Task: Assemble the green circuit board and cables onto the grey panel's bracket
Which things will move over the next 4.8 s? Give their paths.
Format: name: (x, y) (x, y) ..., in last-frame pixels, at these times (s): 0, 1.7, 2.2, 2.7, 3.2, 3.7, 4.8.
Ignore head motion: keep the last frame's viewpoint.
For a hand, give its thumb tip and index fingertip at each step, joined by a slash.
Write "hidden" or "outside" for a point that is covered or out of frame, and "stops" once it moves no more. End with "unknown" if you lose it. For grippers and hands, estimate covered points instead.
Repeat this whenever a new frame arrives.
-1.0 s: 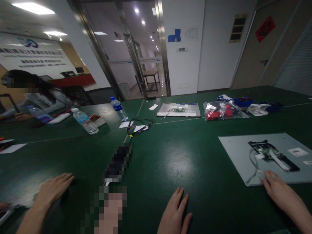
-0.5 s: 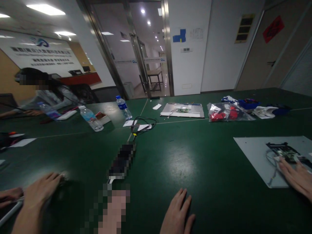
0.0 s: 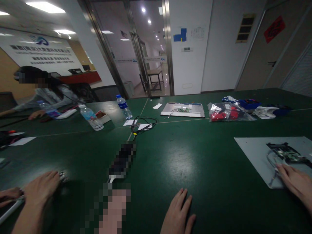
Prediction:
grey metal panel with black bracket: (284, 161) hidden (266, 176) (225, 194) (214, 196) (204, 192) (200, 188)
left hand: (191, 217)/(193, 197) (187, 228)/(188, 206) (186, 218)/(189, 199) (191, 210)/(187, 187) (179, 207)/(174, 186) (174, 200)/(167, 182) (182, 205)/(181, 192)

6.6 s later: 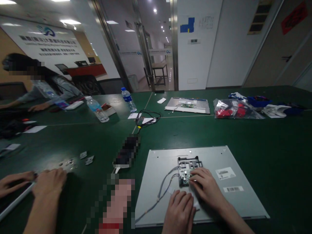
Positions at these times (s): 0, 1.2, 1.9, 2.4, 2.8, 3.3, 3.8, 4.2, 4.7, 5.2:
grey wire cable: (159, 194) (159, 194) (159, 194) (159, 194) (159, 194) (159, 194) (159, 194) (159, 194) (159, 194) (167, 181)
white flat ribbon cable: (194, 197) (197, 187) (198, 187) (199, 185) (198, 180) (195, 179) (194, 180) (198, 181) (202, 188) (207, 192)
left hand: (193, 207)/(198, 200) (197, 207)/(200, 197) (195, 206)/(198, 196) (198, 206)/(200, 195) (198, 206)/(199, 194) (197, 206)/(200, 194) (197, 206)/(200, 194) (198, 206)/(202, 195) (193, 208)/(200, 202) (173, 196)/(173, 189)
right hand: (193, 181)/(190, 182) (196, 180)/(190, 180) (195, 181)/(190, 180) (195, 183)/(189, 177) (196, 184)/(190, 175) (195, 183)/(189, 177) (194, 183)/(190, 177) (196, 183)/(190, 177) (197, 182)/(191, 176) (198, 181)/(193, 176)

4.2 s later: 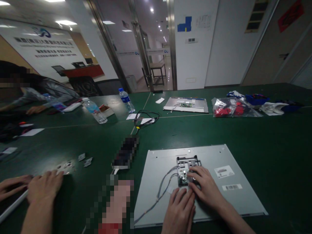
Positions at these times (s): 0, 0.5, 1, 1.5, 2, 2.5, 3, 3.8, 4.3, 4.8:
grey wire cable: (159, 193) (159, 193) (164, 182) (165, 183) (167, 179) (171, 173) (169, 174) stops
white flat ribbon cable: (189, 183) (192, 191) (193, 192) (194, 192) (194, 191) (193, 191) stops
left hand: (194, 207)/(199, 195) (189, 209)/(196, 202) (170, 197)/(170, 191) (168, 194)/(172, 191) (170, 190)/(172, 189) (173, 182)/(177, 179) (175, 184)/(180, 179) (175, 187)/(182, 176) (174, 189)/(183, 175) (173, 185)/(178, 175)

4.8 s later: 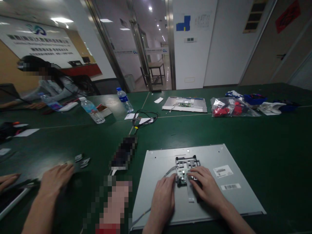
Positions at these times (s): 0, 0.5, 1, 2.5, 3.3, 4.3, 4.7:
green circuit board: (186, 175) (187, 175) (186, 175) (191, 179) (187, 182) stops
grey wire cable: (166, 175) (167, 175) (167, 174) (159, 192) stops
left hand: (172, 186)/(177, 175) (171, 190)/(180, 176) (170, 189)/(180, 176) (180, 198)/(187, 190) (192, 209)/(198, 198) (195, 210)/(200, 207) (200, 219)/(200, 206)
right hand: (193, 181)/(188, 176) (193, 181)/(188, 177) (193, 181)/(188, 178) (205, 186)/(199, 178) (195, 189)/(188, 181) stops

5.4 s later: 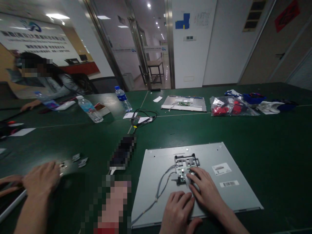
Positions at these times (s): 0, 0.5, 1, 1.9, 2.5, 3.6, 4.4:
white flat ribbon cable: (188, 185) (189, 182) stops
left hand: (202, 221)/(197, 200) (202, 218)/(197, 195) (197, 214)/(194, 192) (196, 212)/(195, 191) (194, 211)/(194, 191) (194, 208)/(194, 190) (194, 207)/(194, 190)
right hand: (194, 185)/(188, 176) (193, 185)/(187, 174) (192, 185)/(187, 175) (194, 184)/(187, 176) (195, 188)/(188, 183) (191, 184)/(187, 173) (193, 184)/(187, 176)

